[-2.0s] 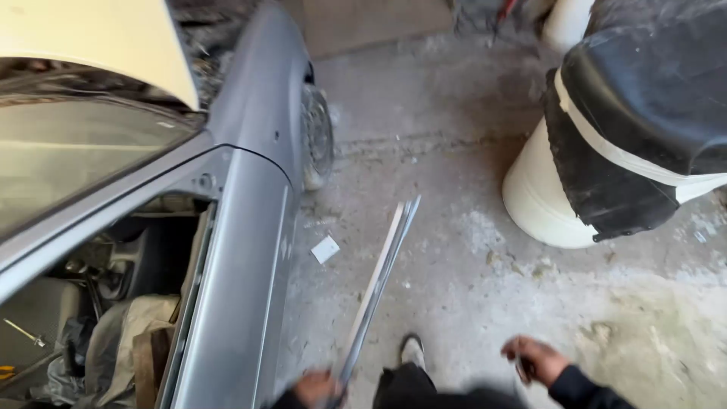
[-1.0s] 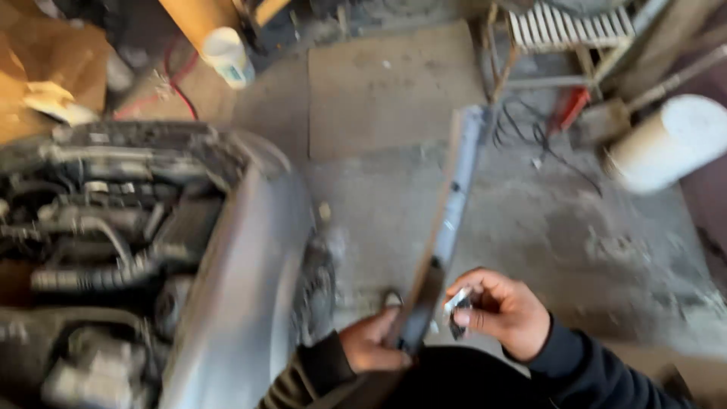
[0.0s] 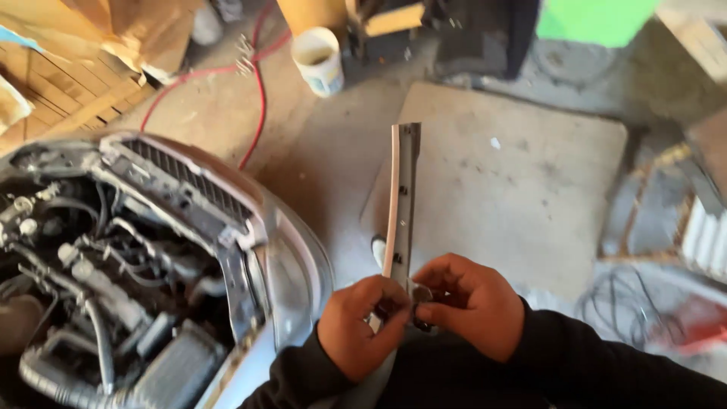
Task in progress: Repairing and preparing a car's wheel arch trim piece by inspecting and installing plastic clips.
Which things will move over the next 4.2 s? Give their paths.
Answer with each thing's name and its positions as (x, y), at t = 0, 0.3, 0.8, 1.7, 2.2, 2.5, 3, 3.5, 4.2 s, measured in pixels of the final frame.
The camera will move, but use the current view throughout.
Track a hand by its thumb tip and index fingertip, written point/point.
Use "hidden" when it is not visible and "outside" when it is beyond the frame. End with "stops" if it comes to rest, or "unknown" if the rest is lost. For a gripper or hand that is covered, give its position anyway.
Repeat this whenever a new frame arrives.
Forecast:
long curved silver wheel arch trim: (400, 233) (326, 92) outside outside outside outside outside outside outside
small clear plastic bag of black clips: (418, 307) (352, 150) outside outside outside outside outside outside outside
left hand: (405, 316)/(401, 303) (331, 151)/(328, 150) outside outside outside outside outside outside outside
right hand: (426, 316)/(421, 284) (361, 169)/(364, 150) (263, 17)/(261, 3) outside outside outside outside outside outside

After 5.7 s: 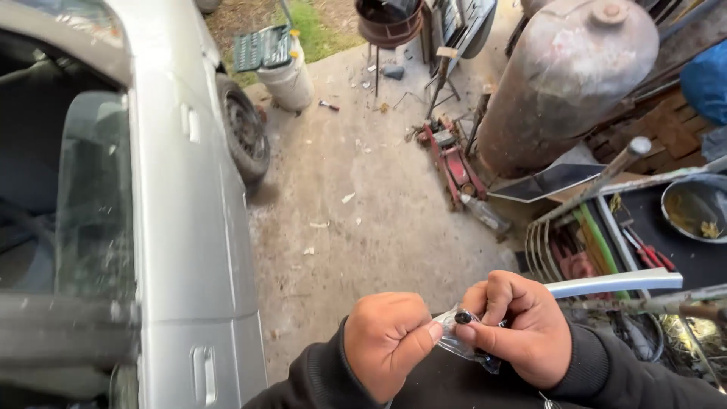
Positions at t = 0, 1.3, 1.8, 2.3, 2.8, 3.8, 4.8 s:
long curved silver wheel arch trim: (568, 289) outside outside outside outside outside outside
small clear plastic bag of black clips: (463, 335) (322, 19) outside outside outside outside outside
left hand: (437, 330)/(423, 339) (311, 4)/(305, 6) outside outside outside outside outside
right hand: (469, 335)/(498, 331) (343, 30)/(340, 30) outside outside outside outside outside

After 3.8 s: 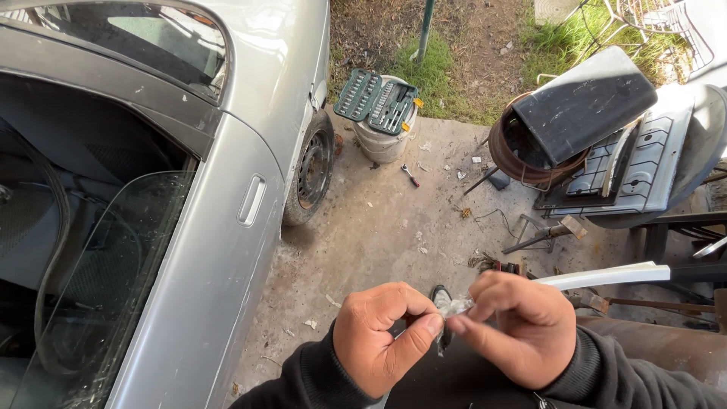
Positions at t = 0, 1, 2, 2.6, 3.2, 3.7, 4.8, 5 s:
long curved silver wheel arch trim: (551, 283) (572, 301) (584, 309) (581, 305) (588, 309) (586, 306) (584, 316) (580, 317)
small clear plastic bag of black clips: (451, 311) (453, 321) (454, 312) (451, 314) (467, 328) (463, 324) (459, 329) (454, 333)
left hand: (434, 318)/(428, 320) (447, 325)/(448, 320) (451, 322)/(452, 312) (455, 324)/(449, 317) (464, 340)/(465, 335) (463, 334)/(458, 331) (460, 345)/(463, 329) (460, 345)/(459, 333)
right hand: (463, 327)/(478, 317) (464, 321)/(463, 329) (468, 322)/(470, 320) (471, 329)/(470, 320) (484, 338)/(503, 339) (493, 341)/(486, 335) (486, 353)/(475, 334) (487, 359)/(471, 338)

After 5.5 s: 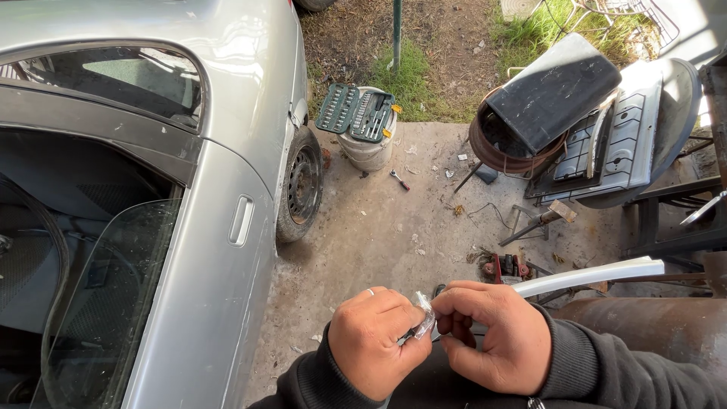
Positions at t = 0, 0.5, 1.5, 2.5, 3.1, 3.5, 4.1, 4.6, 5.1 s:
long curved silver wheel arch trim: (529, 287) (524, 287) (541, 275) (529, 270) (524, 265) (518, 264) (508, 265) (499, 270) (505, 274)
small clear plastic bag of black clips: (421, 319) (417, 319) (422, 295) (423, 294) (420, 290) (422, 294) (423, 310) (424, 323) (427, 323)
left hand: (424, 330)/(421, 319) (421, 326)/(416, 320) (417, 304)/(416, 295) (417, 304)/(417, 291) (416, 299)/(414, 287) (420, 305)/(416, 298) (420, 325)/(416, 313) (424, 337)/(418, 328) (428, 336)/(422, 332)
right hand: (455, 342)/(434, 323) (451, 350)/(426, 324) (470, 325)/(444, 310) (467, 313)/(457, 322) (464, 311)/(454, 319) (454, 315)/(444, 320) (451, 317)/(441, 333) (450, 330)/(452, 346) (453, 331)/(455, 348)

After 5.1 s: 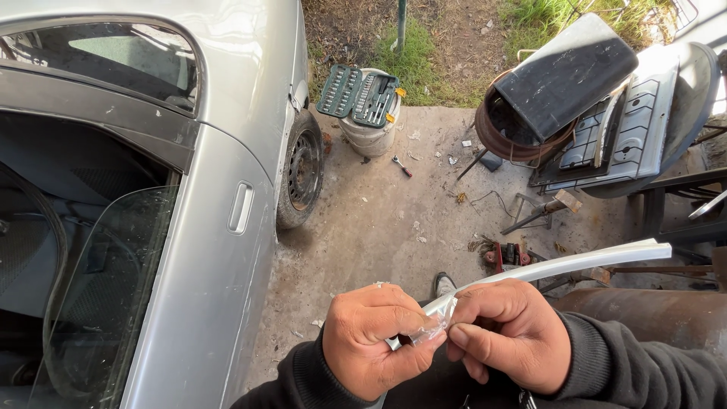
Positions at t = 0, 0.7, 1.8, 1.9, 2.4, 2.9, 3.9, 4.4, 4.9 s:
long curved silver wheel arch trim: (517, 275) (515, 281) (549, 307) (558, 305) (555, 287) (542, 282) (567, 274) (555, 277) (543, 277)
small clear plastic bag of black clips: (433, 323) (421, 311) (449, 340) (457, 328) (446, 321) (440, 310) (436, 306) stops
left hand: (435, 338)/(428, 334) (427, 322)/(420, 330) (452, 361)/(448, 354) (452, 353)/(450, 346) (438, 334)/(432, 336) (434, 331)/(427, 330) (430, 317)/(428, 314) (431, 316)/(430, 309) (437, 321)/(431, 311)
right hand: (460, 331)/(461, 348) (453, 334)/(445, 352) (473, 345)/(473, 367) (479, 342)/(476, 359) (476, 343)/(490, 328) (463, 344)/(469, 297) (457, 324)/(483, 267) (457, 328)/(477, 279) (455, 313)/(471, 278)

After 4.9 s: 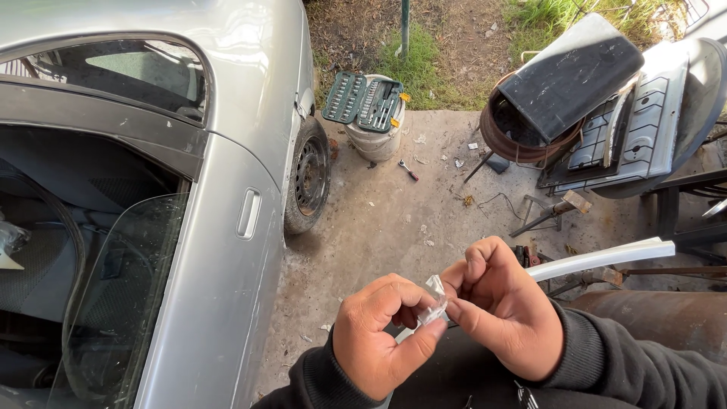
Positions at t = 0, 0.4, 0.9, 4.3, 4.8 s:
long curved silver wheel arch trim: (540, 273) (534, 269) (537, 266) (608, 285) (559, 284)
right hand: (455, 310)/(470, 275) (452, 310)/(467, 275) (450, 314)/(460, 274) outside (684, 261)/(669, 256)

